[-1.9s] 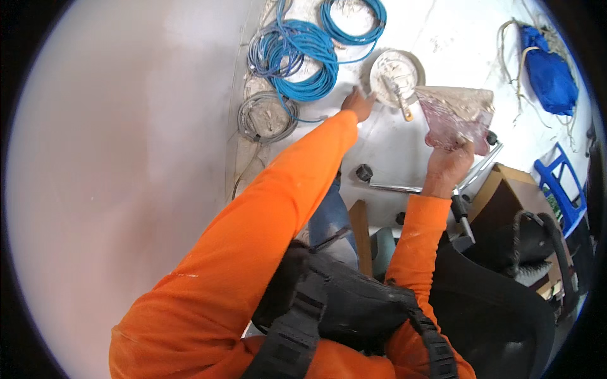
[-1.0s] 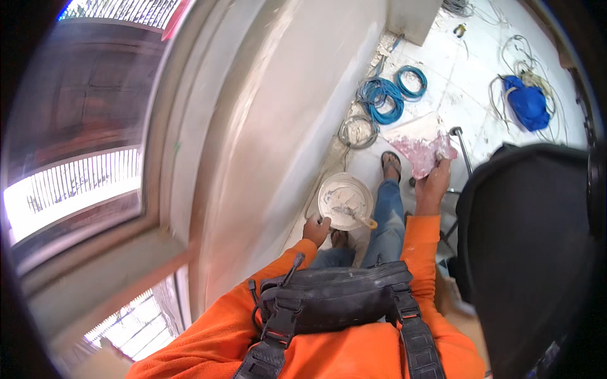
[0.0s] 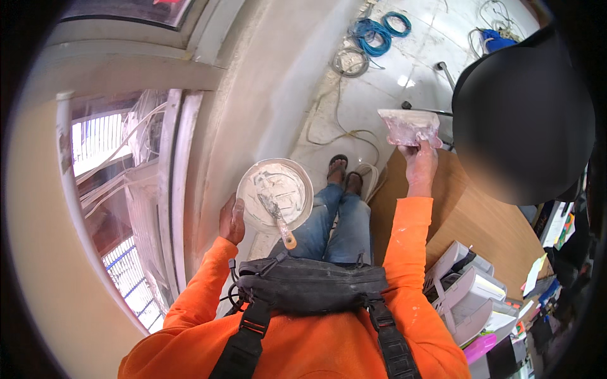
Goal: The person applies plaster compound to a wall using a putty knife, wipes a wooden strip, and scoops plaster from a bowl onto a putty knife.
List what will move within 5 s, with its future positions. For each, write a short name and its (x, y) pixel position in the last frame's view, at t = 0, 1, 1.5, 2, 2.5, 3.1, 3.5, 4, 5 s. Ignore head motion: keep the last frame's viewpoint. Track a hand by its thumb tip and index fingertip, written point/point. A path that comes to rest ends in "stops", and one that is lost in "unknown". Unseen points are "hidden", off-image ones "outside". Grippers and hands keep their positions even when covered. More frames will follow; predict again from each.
round bowl of plaster: (275, 194) (206, 199) (200, 180) (197, 185) (202, 188) (213, 154) (254, 54) outside outside
wide pink plaster scraper: (411, 128) (249, 104) (312, 64) (309, 49) (283, 82) (262, 191) (366, 89) outside outside
small putty knife with yellow handle: (278, 220) (215, 228) (215, 209) (214, 217) (211, 219) (226, 186) (259, 94) outside outside
left hand: (240, 202)/(242, 197) (162, 215)/(177, 196) (160, 200)/(172, 181) (161, 205)/(173, 185) (159, 206)/(175, 183) (170, 180)/(178, 164) (184, 77)/(208, 59) outside outside
right hand: (420, 135)/(419, 129) (249, 134)/(248, 127) (319, 77)/(320, 65) (316, 54)/(316, 48) (274, 103)/(279, 99) (270, 197)/(269, 197) (377, 104)/(375, 95) outside outside

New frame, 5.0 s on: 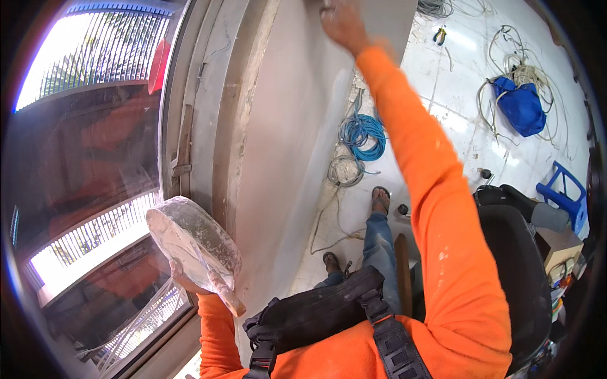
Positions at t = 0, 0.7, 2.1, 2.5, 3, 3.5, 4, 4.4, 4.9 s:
round bowl of plaster: (194, 244) (195, 241) (184, 237) (181, 238) (178, 241) (177, 249) (167, 256) (176, 247) (182, 244)
wide pink plaster scraper: (321, 5) hidden (349, 90) (286, 126) (343, 87) (288, 165) (343, 75) (287, 186) (342, 72)
small putty knife with yellow handle: (217, 284) (223, 275) (212, 275) (211, 277) (210, 282) (213, 293) (206, 303) (211, 287) (218, 283)
left hand: (173, 262)/(178, 239) (172, 263)/(178, 235) (169, 258)/(174, 233) (168, 260)/(175, 235) (168, 261)/(172, 238) (163, 265)/(164, 248) (164, 267)/(167, 250) (164, 264)/(166, 247) (167, 261)/(171, 242)
right hand: (319, 25)/(318, 8) outside (346, 100)/(348, 84) (288, 147)/(289, 132) (346, 94)/(345, 82) (297, 176)/(297, 170) (342, 77)/(342, 67) (297, 201)/(297, 189) (340, 70)/(341, 65)

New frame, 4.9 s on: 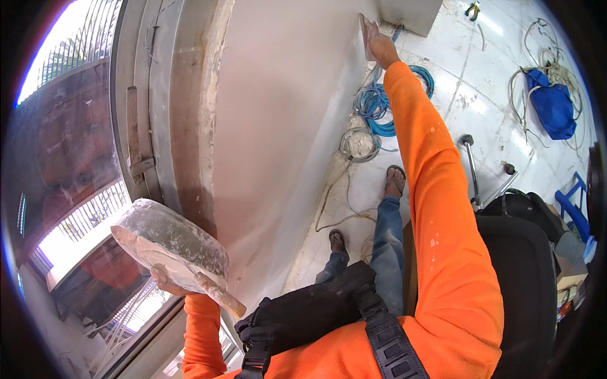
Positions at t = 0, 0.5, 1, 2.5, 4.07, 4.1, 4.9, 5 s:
round bowl of plaster: (171, 245) (174, 241) (174, 237) (165, 222) (255, 292) (252, 295) (218, 309) (217, 310)
wide pink plaster scraper: (369, 36) (259, 212) (363, 26) (266, 268) (312, 242) (311, 236) (247, 305) (269, 295)
small putty knife with yellow handle: (212, 288) (213, 285) (210, 284) (195, 270) (266, 312) (263, 313) (236, 324) (234, 324)
left hand: (154, 268)/(159, 242) (156, 266)/(162, 236) (154, 262)/(162, 230) (161, 259)/(161, 237) (221, 303)/(228, 293) (222, 305)/(227, 295) (206, 324)/(207, 305) (206, 325)/(206, 305)
right hand: (366, 32)/(368, 28) (274, 223)/(258, 196) (363, 22)/(363, 11) (273, 267)/(262, 256) (318, 248)/(315, 242) (316, 241)/(314, 236) (261, 309)/(253, 303) (274, 299)/(270, 291)

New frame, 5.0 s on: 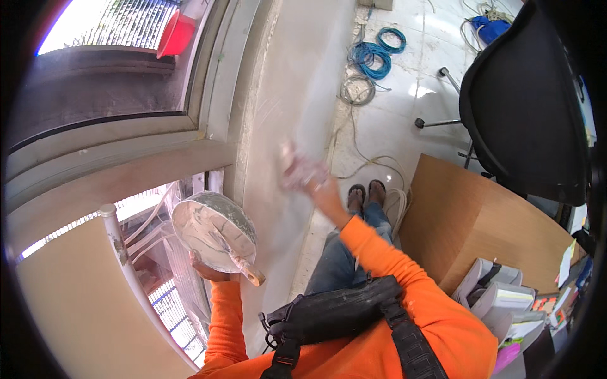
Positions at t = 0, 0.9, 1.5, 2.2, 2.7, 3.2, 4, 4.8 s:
wide pink plaster scraper: (299, 169) (325, 91) (309, 111) (319, 106) (274, 113) (275, 197) (278, 216) (276, 199)
right hand: (307, 177)/(301, 161) (328, 92)/(325, 88) (315, 125)/(307, 109) (325, 99)/(321, 100) (294, 110)/(286, 106) (287, 201)/(278, 183) (295, 215)/(282, 199) (294, 196)/(279, 186)

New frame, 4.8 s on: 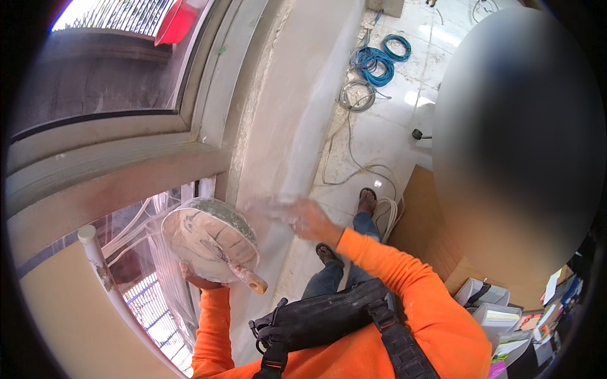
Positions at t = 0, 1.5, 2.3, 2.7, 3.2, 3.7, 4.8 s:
round bowl of plaster: (210, 241) (201, 250) (196, 253) (198, 248) (202, 240) (206, 231) (201, 293)
wide pink plaster scraper: (270, 209) (309, 117) (321, 97) (310, 134) (278, 190) (320, 102) (260, 245)
small putty knife with yellow handle: (238, 269) (233, 284) (228, 286) (229, 280) (229, 272) (230, 262) (224, 322)
left hand: (181, 264)/(190, 234) (179, 272)/(184, 243) (172, 274)/(178, 250) unknown
right hand: (289, 207)/(274, 195) (317, 131)/(313, 120) (331, 113)/(326, 104) (323, 150)/(316, 138) (295, 207)/(278, 194) (330, 120)/(328, 111) (264, 255)/(261, 242)

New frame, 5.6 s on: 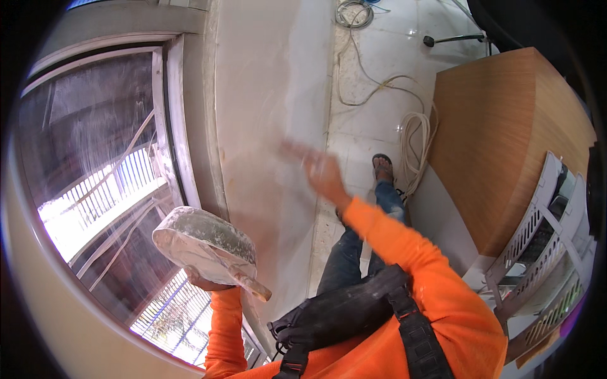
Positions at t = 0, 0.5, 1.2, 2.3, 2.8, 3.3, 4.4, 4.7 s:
wide pink plaster scraper: (296, 152) (272, 174) (293, 170) (276, 32) (315, 52) (302, 103) outside (283, 174)
right hand: (298, 160)/(293, 149) (290, 185)/(271, 171) (305, 178)/(295, 165) (279, 48)/(281, 43) (319, 44)/(317, 49) (310, 104)/(307, 99) outside (302, 187)/(284, 179)

